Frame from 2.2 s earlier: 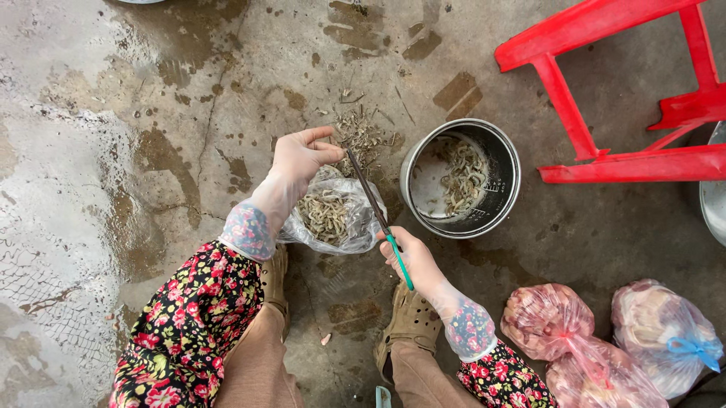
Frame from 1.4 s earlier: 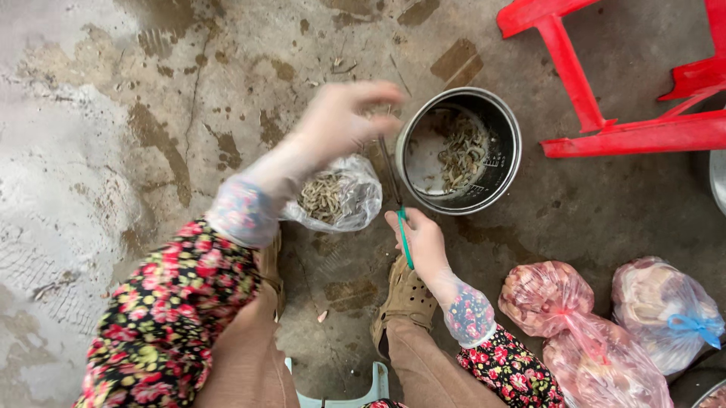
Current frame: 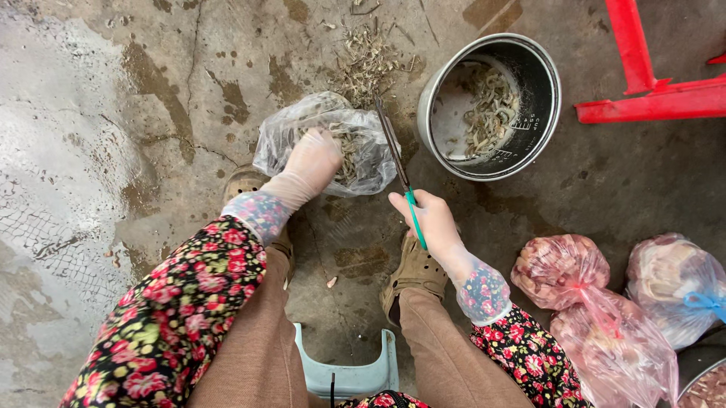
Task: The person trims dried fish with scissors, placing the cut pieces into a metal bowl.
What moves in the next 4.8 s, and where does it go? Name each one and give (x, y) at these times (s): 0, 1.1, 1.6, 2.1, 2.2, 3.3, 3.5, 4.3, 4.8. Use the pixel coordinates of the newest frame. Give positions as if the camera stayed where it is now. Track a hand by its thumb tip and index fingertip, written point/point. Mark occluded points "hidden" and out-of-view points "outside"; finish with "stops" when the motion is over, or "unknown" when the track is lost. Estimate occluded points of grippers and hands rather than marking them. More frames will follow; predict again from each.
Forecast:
green-handled scissors: (403, 177) (392, 92) (389, 83) (399, 143) (397, 152) (403, 172) (398, 160) (395, 162) (392, 163)
small dried fish: hidden (361, 141) (370, 129) (338, 73) (338, 71) hidden hidden hidden hidden
left hand: (321, 153)/(323, 151) (351, 150)/(347, 142) (359, 134)/(353, 123) (331, 76)/(330, 74) (331, 74)/(329, 72) (459, 125)/(463, 73) (406, 83)/(407, 65) (321, 150)/(320, 149) (322, 152)/(323, 150)
right hand: (392, 196)/(406, 216) (377, 134)/(383, 120) (377, 129)/(390, 116) (398, 171)/(393, 160) (398, 177)/(393, 169) (395, 169)/(395, 191) (386, 174)/(397, 180) (388, 181)/(391, 198) (386, 182)/(391, 200)

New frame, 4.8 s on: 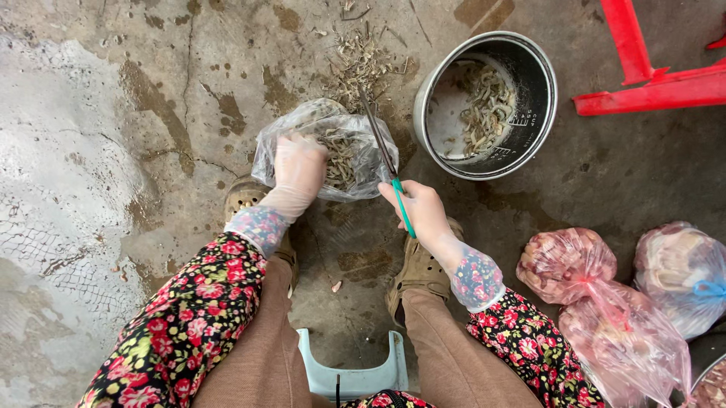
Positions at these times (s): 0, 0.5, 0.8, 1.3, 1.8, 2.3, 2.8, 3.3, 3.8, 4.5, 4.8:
green-handled scissors: (389, 167) (391, 158) (371, 136) (369, 137) (374, 135) (397, 133) (404, 130) (411, 116) (421, 112) (386, 165) (384, 168)
small dried fish: hidden (325, 164) (351, 172) (359, 175) (360, 172) (371, 169) (373, 159) (376, 159) (380, 153) (334, 105) (334, 109)
left hand: (320, 158)/(321, 156) (320, 164)/(321, 159) (344, 176)/(341, 169) (350, 180)/(352, 172) (347, 179)/(350, 171) (358, 179)/(358, 170) (359, 147)/(362, 146) (370, 166)/(368, 158) (371, 161)/(367, 156) (318, 93)/(324, 94) (330, 106)/(333, 109)
right hand: (383, 186)/(390, 203) (380, 194)/(387, 190) (366, 179)/(371, 161) (364, 177)/(377, 158) (367, 177)/(376, 159) (378, 168)/(385, 159) (382, 167)/(391, 155) (385, 156)/(393, 143) (388, 150)/(399, 137) (390, 200)/(387, 181) (381, 203)/(392, 178)

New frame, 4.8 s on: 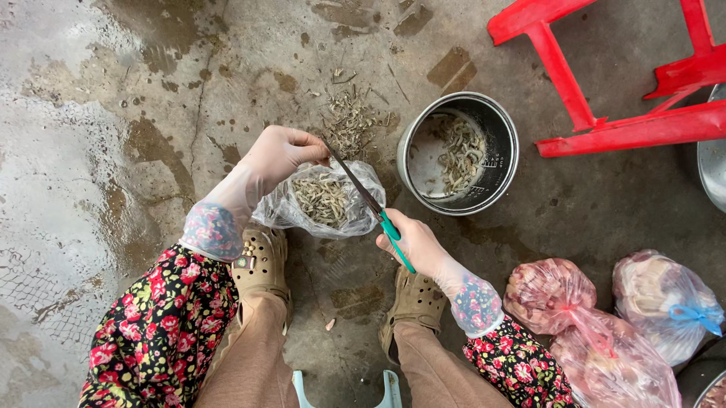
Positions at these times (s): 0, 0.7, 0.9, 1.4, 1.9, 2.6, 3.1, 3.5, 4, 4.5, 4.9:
green-handled scissors: (373, 205) (382, 200) (378, 201) (379, 199) (373, 207) (389, 205) (382, 209) (379, 217) (365, 218) (374, 215) (389, 219)
small dried fish: (327, 154) (332, 146) (329, 140) (334, 141) hidden hidden hidden hidden hidden hidden hidden
small dried fish: hidden hidden hidden hidden hidden hidden hidden (322, 178) (322, 157) (332, 158) hidden
left hand: (323, 152)/(326, 155) (320, 137)/(324, 141) (317, 132)/(321, 136) (329, 137)/(333, 143) (401, 172)/(394, 143) (314, 195)/(309, 190) (314, 197)/(313, 183) (305, 180)/(310, 176) (314, 156)/(313, 146) (327, 159)/(325, 151) (399, 165)/(406, 156)
right hand: (372, 237)/(382, 214) (381, 234)/(389, 220) (380, 238)/(389, 210) (372, 242)/(398, 212) (367, 220)/(376, 216) (381, 222)/(387, 230) (375, 227)/(383, 232) (375, 235)/(378, 235) (365, 245)/(368, 233) (367, 238)/(375, 235) (382, 225)/(380, 237)

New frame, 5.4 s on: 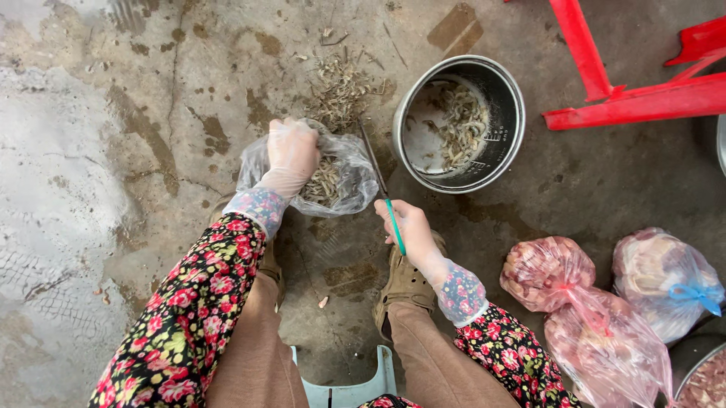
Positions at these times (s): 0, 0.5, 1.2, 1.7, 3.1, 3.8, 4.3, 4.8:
green-handled scissors: (382, 188) (371, 191) (361, 193) (368, 188) (385, 185) (383, 188) (381, 142) (405, 132)
small dried fish: hidden hidden hidden hidden hidden (322, 163) (353, 182) (368, 165)
left hand: (313, 143)/(307, 142) (302, 130)/(299, 124) (313, 127)/(308, 116) (315, 121)/(316, 123) (299, 153)/(306, 151) (318, 168)/(315, 164) (345, 188)/(345, 179) (360, 168)/(362, 160)
right hand: (379, 203)/(376, 216) (369, 211)/(368, 214) (364, 219)/(362, 211) (366, 215)/(368, 210) (382, 199)/(379, 214) (371, 210)/(377, 208) (362, 180)/(369, 163) (376, 167)/(385, 150)

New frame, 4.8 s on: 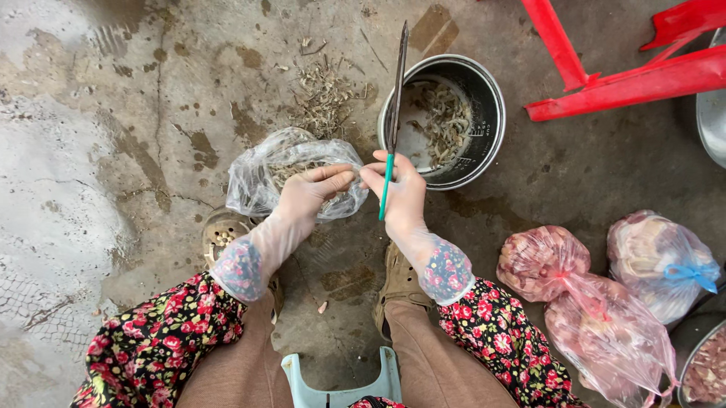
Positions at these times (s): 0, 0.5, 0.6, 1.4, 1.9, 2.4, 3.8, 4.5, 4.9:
green-handled scissors: (392, 136) (388, 136) (390, 137) (354, 192) (361, 186) (381, 190) (373, 153) (376, 153) (367, 190)
small dried fish: (357, 171) (361, 171) (361, 172) (302, 127) (306, 127) hidden hidden hidden hidden
small dried fish: hidden hidden hidden hidden hidden hidden (343, 192) (359, 190) (310, 145)
left hand: (349, 174)/(352, 167) (352, 179)/(354, 174) (351, 179)/(354, 174) (294, 132)/(275, 87) (297, 133)/(288, 98) (350, 103)/(355, 89) (334, 190)/(337, 190) (355, 201)/(354, 193) (304, 146)/(304, 144)
right hand: (366, 173)/(374, 155) (363, 174)/(375, 155) (364, 174)/(375, 155) (354, 224)/(362, 212) (361, 214)/(366, 210) (375, 203)/(373, 207) (356, 196)/(365, 174) (361, 191)/(369, 175) (367, 220)/(363, 201)

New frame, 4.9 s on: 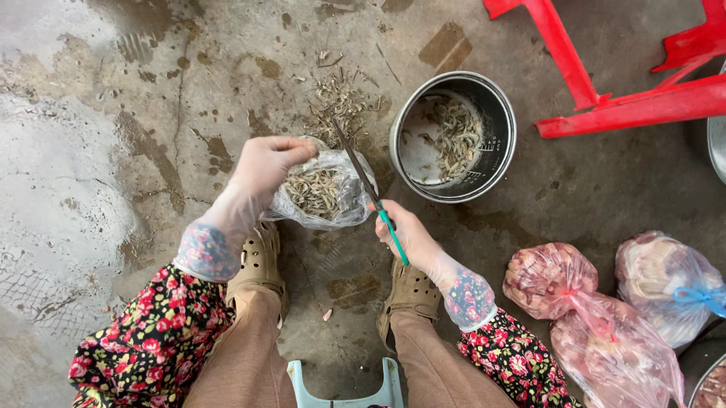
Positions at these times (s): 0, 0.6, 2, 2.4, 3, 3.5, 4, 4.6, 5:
green-handled scissors: (373, 196) (363, 198) (381, 190) (380, 194) (371, 198) (365, 206) (360, 206) (364, 202) (375, 196)
small dried fish: hidden hidden hidden hidden (301, 180) (303, 167) (315, 141) (321, 146) (335, 142)
left hand: (313, 151)/(313, 149) (310, 148)/(305, 149) (304, 178)/(306, 177) (310, 183)/(307, 181) (298, 180)/(295, 182) (297, 164)/(297, 164) (307, 147)/(301, 125) (318, 147)/(316, 148) (329, 145)/(328, 144)
right hand: (372, 226)/(369, 207) (363, 238)/(375, 211) (376, 206)/(379, 220) (374, 208)/(379, 219) (365, 214)/(374, 223) (363, 227)/(366, 224) (366, 229)/(360, 222) (361, 229)/(366, 220) (372, 214)/(372, 224)

